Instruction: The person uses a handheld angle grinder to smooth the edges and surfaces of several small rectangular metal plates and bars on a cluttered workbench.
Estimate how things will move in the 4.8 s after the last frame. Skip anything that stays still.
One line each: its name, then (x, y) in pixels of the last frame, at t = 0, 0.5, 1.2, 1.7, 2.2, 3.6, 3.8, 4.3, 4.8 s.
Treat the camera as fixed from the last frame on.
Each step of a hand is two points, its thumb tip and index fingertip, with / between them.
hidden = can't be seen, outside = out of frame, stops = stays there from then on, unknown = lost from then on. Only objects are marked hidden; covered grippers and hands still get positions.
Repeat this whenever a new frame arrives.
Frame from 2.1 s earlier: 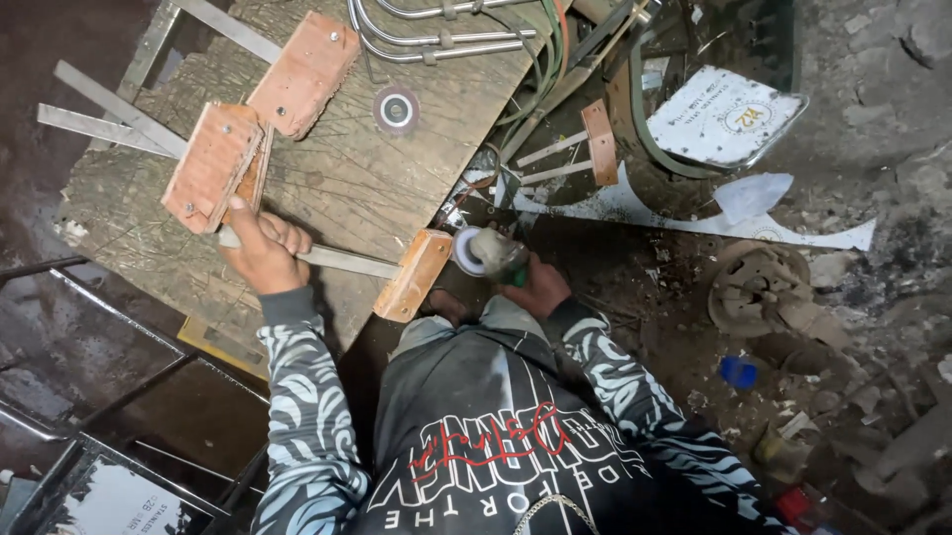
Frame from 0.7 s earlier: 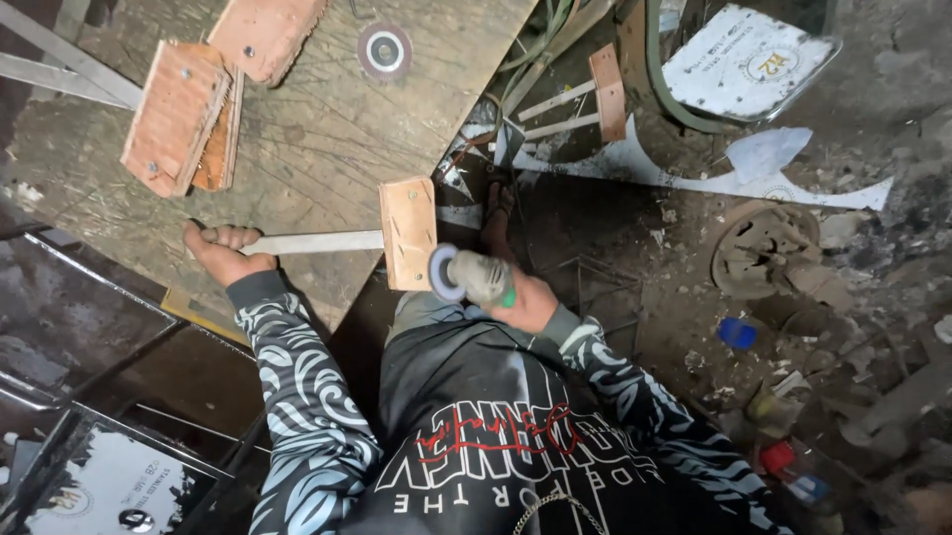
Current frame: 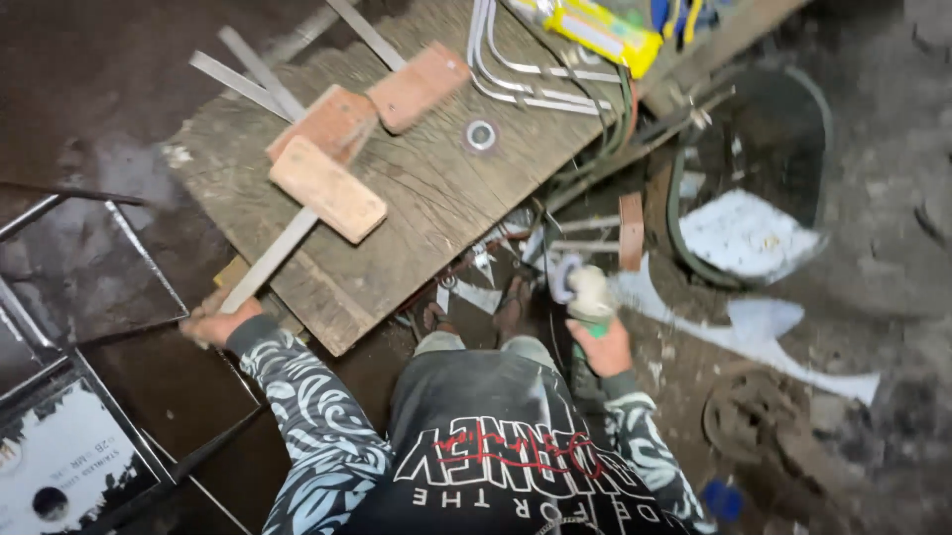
green and gray angle grinder: (591, 302) (672, 290) (673, 227) (682, 227) (696, 271) (565, 265) (545, 250) (480, 284) (469, 305)
wooden block on a flat metal bar: (315, 208) (306, 230) (316, 219) (481, 58) (545, 36) stops
wooden block on a flat metal bar: (408, 73) (408, 73) (408, 73) (408, 73) (408, 73) (438, 195) (459, 206) stops
left hand: (178, 316)/(202, 317) (244, 344)/(268, 351) (341, 329)/(335, 366) (487, 191)/(485, 210) (453, 93)/(423, 82) (470, 150)/(464, 166) (450, 161)/(439, 198) (459, 172)/(444, 210) (456, 175)/(438, 212)
right hand: (564, 314)/(590, 297) (647, 275)/(656, 283) (664, 220)/(669, 218) (666, 231)/(678, 232) (678, 268)/(691, 276) (542, 286)/(579, 277) (523, 275)/(560, 264) (473, 311)/(505, 281) (464, 335)/(494, 300)

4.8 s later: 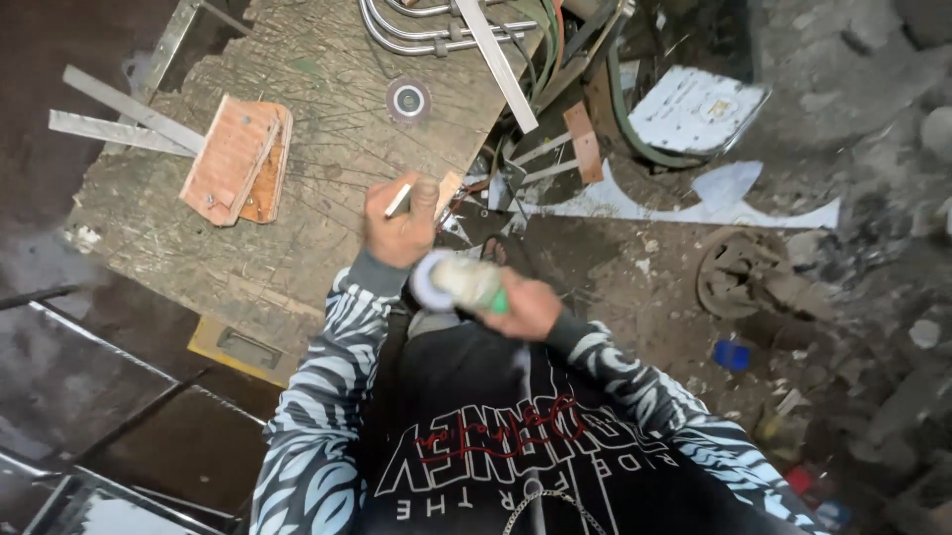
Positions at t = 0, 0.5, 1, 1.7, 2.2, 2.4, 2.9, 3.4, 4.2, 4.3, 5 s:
green and gray angle grinder: (472, 287) (495, 225) (423, 305) (552, 217) (492, 216) (512, 244) (450, 219) (440, 218) (410, 175) (427, 194) (435, 105)
wooden block on a flat metal bar: (440, 199) (423, 216) (425, 204) (412, 180) (416, 173) (390, 190) (369, 202) (363, 206) (345, 212) (345, 210) (365, 173)
left hand: (427, 177)/(419, 219) (397, 150)/(416, 196) (358, 128)/(385, 183) (390, 145)/(390, 169) (403, 131)/(406, 148) (275, 197)/(284, 210) (205, 241)/(260, 262) (215, 245)/(262, 260) (228, 235)/(274, 254) (237, 217)/(283, 243) (353, 152)/(381, 186)
right hand: (477, 317)/(493, 274) (475, 257)/(496, 229) (439, 332)/(442, 280) (549, 250)/(557, 207) (510, 246)/(507, 197) (529, 273)/(530, 232) (472, 251)/(471, 211) (460, 251)/(460, 204) (432, 209)/(441, 169) (455, 217)/(455, 169) (488, 136)/(476, 79)

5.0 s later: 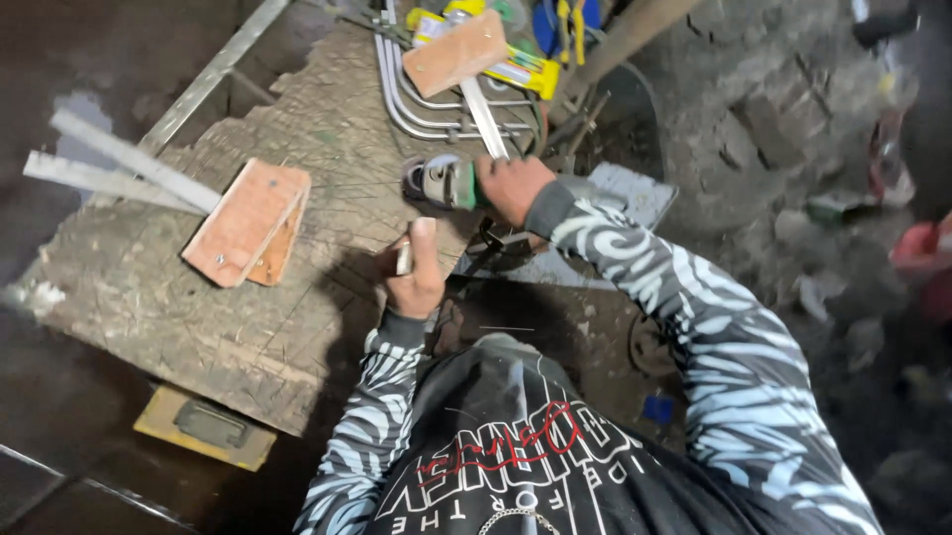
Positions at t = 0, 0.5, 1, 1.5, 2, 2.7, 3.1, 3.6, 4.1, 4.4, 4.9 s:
green and gray angle grinder: (451, 183) (475, 199) (460, 286) (458, 354) (494, 331) (473, 261) (493, 338) (534, 285) (504, 314) (497, 368) (526, 336)
wooden block on a flat metal bar: (422, 242) (416, 267) (419, 263) (402, 271) (404, 287) (403, 288) (402, 287) (426, 305) (410, 307) (408, 305) (388, 286)
left hand: (418, 224)/(433, 255) (357, 230)/(379, 253) (323, 213)/(347, 260) (242, 241)/(271, 272) (261, 313)/(282, 327) (263, 317)/(283, 330) (268, 315)/(282, 328) (291, 302)/(305, 300) (289, 304)/(281, 319) (290, 303)/(280, 320) (268, 352)/(274, 335)
right hand: (495, 213)/(491, 166) (493, 233)/(508, 206) (471, 316)/(482, 281) (475, 389)/(482, 340) (510, 362)/(517, 316) (499, 287)/(495, 245) (523, 361)/(510, 318) (537, 316)/(535, 288) (507, 342)/(507, 313) (505, 389)/(504, 361) (529, 363)/(530, 336)

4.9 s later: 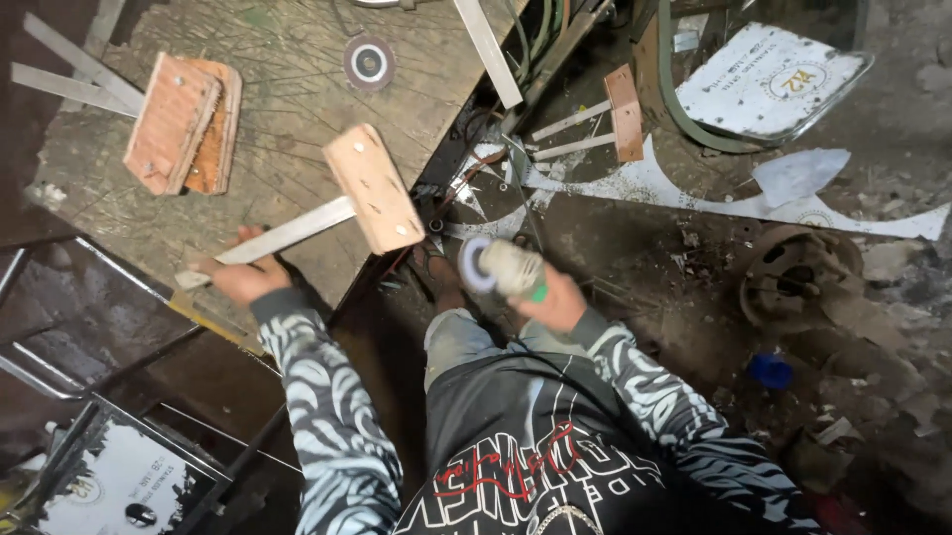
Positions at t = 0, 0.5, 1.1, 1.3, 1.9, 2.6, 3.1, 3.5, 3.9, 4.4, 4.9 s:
green and gray angle grinder: (513, 272) (492, 223) (500, 248) (489, 216) (462, 272) (472, 226) (477, 222) (484, 212) (496, 210) (497, 209) (507, 215)
wooden block on a flat metal bar: (355, 202) (364, 214) (355, 197) (355, 195) (355, 186) (369, 178) (375, 177) (366, 181) (362, 190) stops
left hand: (202, 266)/(225, 248) (232, 299)/(252, 282) (269, 321)/(284, 304) (269, 318)/(282, 305) (265, 316)/(256, 307) (238, 166)/(281, 208) (244, 164)/(298, 201) (270, 212)/(315, 247) (284, 236)/(312, 258) (292, 252)/(314, 274) (286, 270)/(302, 297)
right hand: (509, 304)/(521, 272) (491, 251)/(488, 237) (490, 278)/(498, 245) (471, 248)/(486, 218) (456, 305)/(472, 274) (454, 253)/(464, 225) (459, 243)/(474, 224) (478, 247)/(487, 214) (492, 243)/(501, 214) (491, 241)/(497, 209) (495, 239)/(504, 230)

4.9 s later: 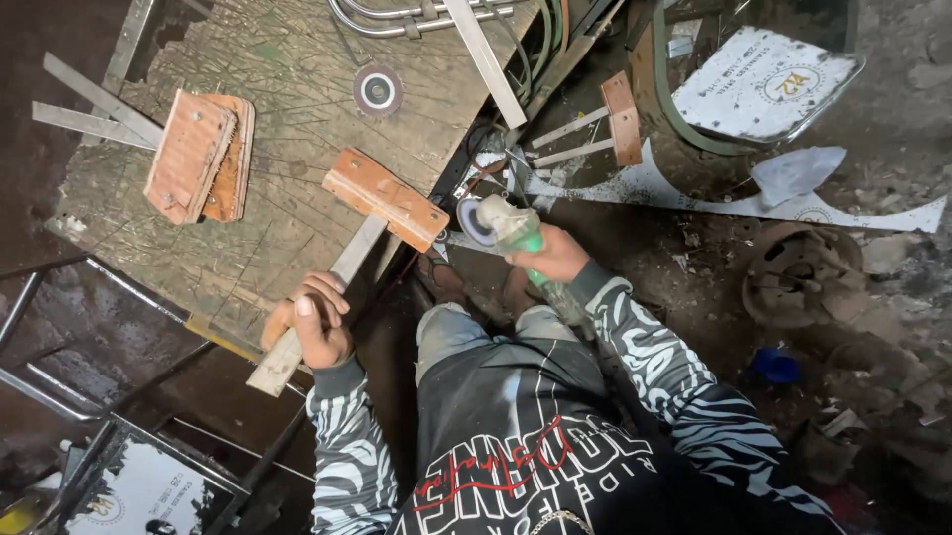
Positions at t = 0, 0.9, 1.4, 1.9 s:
green and gray angle grinder: (515, 232) (497, 255) (474, 227) (457, 209)
wooden block on a flat metal bar: (378, 217) (385, 219) (380, 213) (355, 208)
left hand: (307, 297)/(322, 322) (340, 321)/(352, 347) (332, 309)/(341, 338) (309, 309)/(315, 337)
right hand: (504, 256)/(512, 245) (483, 278)/(487, 271) (468, 263)/(468, 234) (465, 243)/(456, 197)

